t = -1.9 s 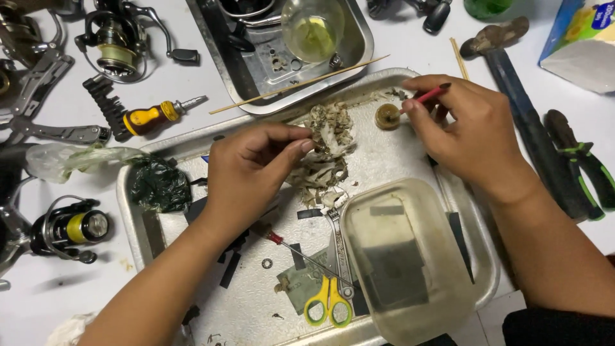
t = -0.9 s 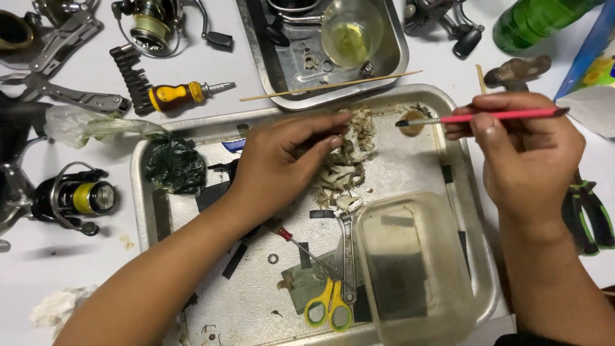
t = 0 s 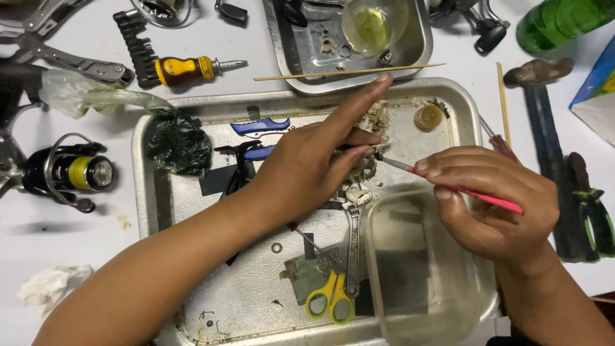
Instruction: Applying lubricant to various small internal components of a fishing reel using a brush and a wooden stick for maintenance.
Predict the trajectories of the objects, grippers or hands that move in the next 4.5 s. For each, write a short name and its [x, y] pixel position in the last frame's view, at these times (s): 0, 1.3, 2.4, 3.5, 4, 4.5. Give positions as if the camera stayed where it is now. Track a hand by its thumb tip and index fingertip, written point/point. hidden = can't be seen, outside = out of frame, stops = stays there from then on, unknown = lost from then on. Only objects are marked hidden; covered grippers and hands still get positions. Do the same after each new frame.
pink-handled brush: [448, 184] [449, 175] [463, 166] [471, 143] [496, 141] [485, 146]
small brass pinion gear shaft: [374, 152] [377, 152] [385, 155] [388, 156] [358, 119] [369, 136]
left hand: [368, 156]/[384, 91] [370, 160]/[382, 89] [368, 165]/[383, 99] [367, 163]/[382, 110] [347, 120]/[347, 77] [356, 132]/[361, 93]
right hand: [436, 180]/[431, 179] [435, 177]/[434, 171] [448, 162]/[447, 155] [458, 140]/[466, 129] [488, 142]/[488, 130] [475, 149]/[476, 136]

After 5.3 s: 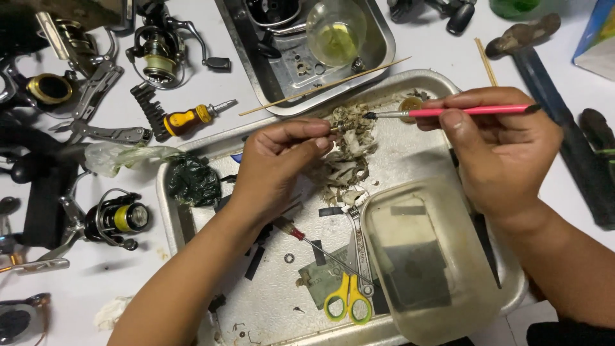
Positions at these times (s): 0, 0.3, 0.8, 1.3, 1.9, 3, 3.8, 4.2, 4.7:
pink-handled brush: [450, 112] [432, 127] [434, 136] [412, 160] [413, 166] [442, 92] [473, 80] [463, 136] [439, 159]
small brass pinion gear shaft: [337, 129] [344, 130] [345, 132] [338, 123] [338, 124] [330, 122] [333, 123] [347, 128] [350, 131]
left hand: [326, 145]/[326, 130] [330, 142]/[331, 124] [333, 144]/[339, 133] [330, 138]/[338, 127] [331, 143]/[337, 129] [322, 139]/[327, 128] [327, 141]/[333, 128] [338, 146]/[345, 133] [341, 150]/[348, 139]
right hand: [444, 112]/[445, 104] [425, 132]/[427, 119] [424, 139]/[427, 128] [404, 165]/[407, 158] [406, 171]/[404, 166] [430, 93]/[432, 85] [468, 76]/[470, 61] [463, 143]/[465, 134] [433, 161]/[430, 162]

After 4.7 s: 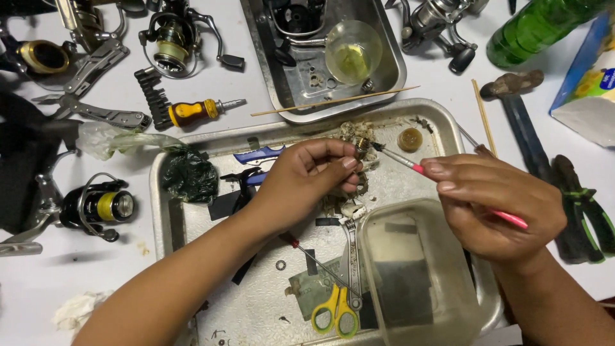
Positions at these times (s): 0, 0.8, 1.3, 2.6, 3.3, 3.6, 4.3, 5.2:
pink-handled brush: [448, 185] [451, 190] [460, 192] [450, 190] [444, 197] [448, 194] [476, 186] [431, 156]
small brass pinion gear shaft: [361, 148] [362, 152] [365, 156] [365, 155] [365, 149] [362, 146] [361, 149] [382, 200]
left hand: [352, 164]/[357, 155] [352, 166]/[360, 162] [355, 169]/[365, 171] [356, 173]/[359, 161] [357, 170]/[357, 157] [355, 169]/[348, 153] [353, 167]/[332, 149] [362, 200]/[352, 179]
right hand: [441, 185]/[440, 186] [441, 191]/[442, 188] [450, 198]/[450, 192] [441, 193]/[441, 188] [439, 197]/[437, 195] [441, 195]/[441, 191] [470, 187]/[476, 178] [443, 143]/[429, 115]

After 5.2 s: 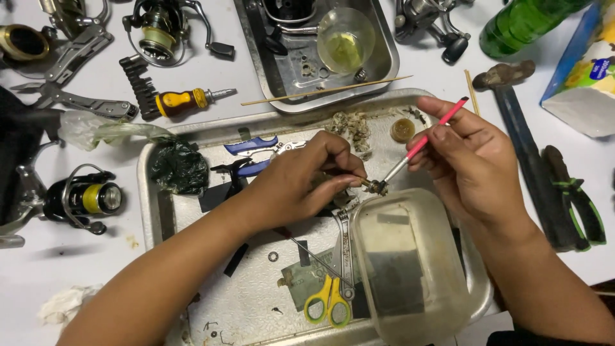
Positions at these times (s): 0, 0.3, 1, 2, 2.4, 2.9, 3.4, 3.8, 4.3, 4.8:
pink-handled brush: [423, 142] [428, 139] [438, 145] [443, 135] [434, 137] [433, 138] [437, 139] [445, 147] [461, 163] [457, 148]
left hand: [354, 186]/[343, 165] [354, 190]/[342, 172] [355, 193]/[344, 175] [354, 189]/[340, 173] [353, 191]/[340, 172] [355, 191]/[337, 168] [352, 187]/[330, 170] [354, 185]/[327, 170] [353, 182]/[324, 165] [352, 181]/[322, 162]
right hand: [434, 129]/[420, 102] [442, 124]/[434, 93] [456, 136]/[449, 88] [459, 130]/[455, 82] [449, 131]/[441, 87] [449, 130]/[439, 91] [455, 131]/[442, 90] [459, 147]/[452, 97] [466, 168]/[477, 117] [467, 150]/[466, 106]

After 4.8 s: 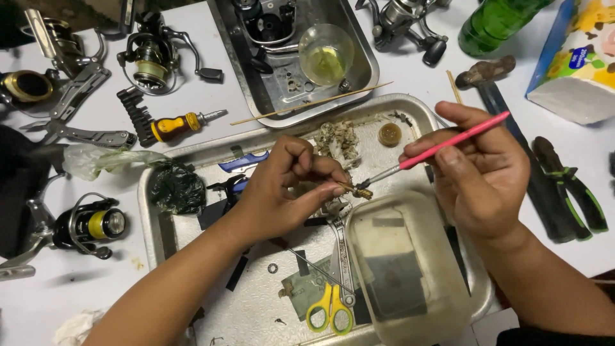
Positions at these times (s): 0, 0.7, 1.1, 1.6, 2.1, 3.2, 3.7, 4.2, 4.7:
pink-handled brush: [434, 150] [426, 109] [451, 126] [423, 155] hidden hidden hidden hidden hidden
small brass pinion gear shaft: [357, 190] [314, 141] [308, 134] [300, 134] [273, 184] [308, 180] [328, 170] [362, 149] [353, 153]
black reel body with shaft: hidden [236, 243] [236, 243] [236, 243] [236, 243] [236, 235] [225, 235] [261, 188] [247, 186]
left hand: [336, 189]/[305, 174] [299, 150]/[267, 135] [292, 144]/[256, 130] [289, 139]/[248, 124] [264, 192]/[242, 157] [259, 260]/[241, 221] [250, 252]/[237, 228] [288, 201]/[279, 175] [277, 193]/[266, 177]
right hand: [443, 151]/[439, 109] [421, 111]/[426, 100] [451, 130]/[461, 121] [433, 158]/[439, 158] [345, 178]/[353, 165] [313, 191]/[306, 178] [331, 176]/[323, 163] [372, 153]/[362, 137] [363, 158]/[360, 142]

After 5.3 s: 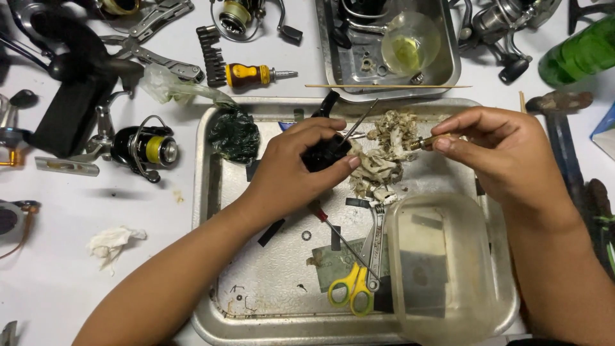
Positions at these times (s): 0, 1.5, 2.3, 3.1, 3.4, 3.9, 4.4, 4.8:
pink-handled brush: hidden [486, 163] [486, 163] [486, 163] [486, 163] [494, 154] [412, 158] [361, 156]
small brass pinion gear shaft: [426, 142] [337, 177] [351, 157] hidden hidden hidden hidden hidden
black reel body with shaft: [326, 149] [284, 135] [315, 160] [319, 159] [313, 150] [309, 143] [305, 141] [302, 141]
left hand: [355, 163]/[342, 152] [313, 129]/[315, 112] [348, 169]/[353, 115] [343, 163]/[346, 107] [337, 155]/[330, 94] [333, 146]/[317, 89] [331, 148]/[312, 90] [327, 153]/[311, 88]
right hand: [437, 146]/[440, 132] [341, 182]/[328, 153] [357, 167]/[368, 101] [351, 159]/[354, 134] [452, 140]/[464, 116] [488, 156]/[492, 155] [398, 154]/[407, 154] [357, 150]/[351, 149]

